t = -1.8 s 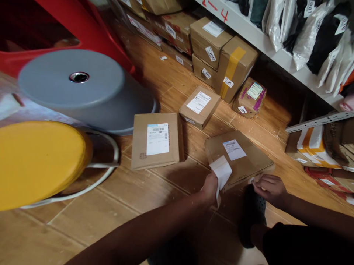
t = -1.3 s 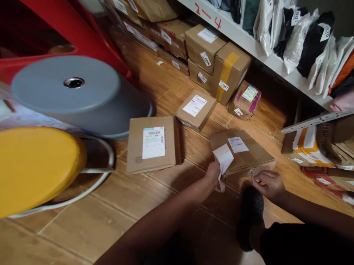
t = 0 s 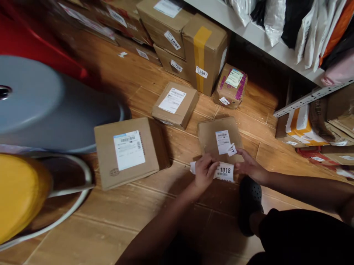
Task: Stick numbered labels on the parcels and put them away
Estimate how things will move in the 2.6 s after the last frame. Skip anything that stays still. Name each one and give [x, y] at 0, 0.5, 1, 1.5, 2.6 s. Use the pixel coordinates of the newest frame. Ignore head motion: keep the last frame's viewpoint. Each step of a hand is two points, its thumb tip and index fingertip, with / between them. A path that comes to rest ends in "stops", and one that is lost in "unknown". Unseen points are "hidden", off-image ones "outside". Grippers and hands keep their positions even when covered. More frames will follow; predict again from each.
white label backing strip: [217, 171] [226, 161] [218, 168] [230, 170] [227, 185]
small label numbered 1017: [232, 150] [240, 144] [234, 157] [237, 151] [226, 171]
left hand: [217, 159]/[217, 168] [216, 158]/[218, 153] [200, 146]/[202, 145] [211, 153]/[207, 154] [219, 167]/[222, 170]
right hand: [232, 168]/[232, 151] [237, 170]/[241, 146] [238, 189]/[236, 158] [236, 180]/[239, 152] [234, 200]/[228, 172]

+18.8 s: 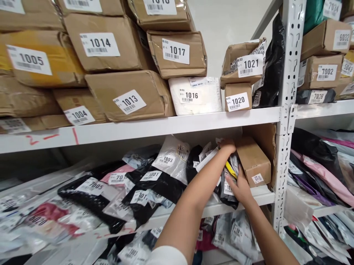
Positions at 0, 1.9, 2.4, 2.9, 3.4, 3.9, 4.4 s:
bunch of black, white and yellow mailer bags: [223, 173] [219, 180] [219, 180] hidden hidden hidden hidden
right hand: [226, 178]/[238, 163] [233, 237]/[232, 228] outside unknown

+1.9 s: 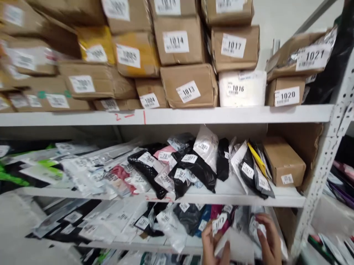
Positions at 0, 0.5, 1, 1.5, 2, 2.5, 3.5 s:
white label backing strip: [237, 247] outside hidden hidden hidden hidden hidden
right hand: [258, 225]/[256, 217] outside unknown

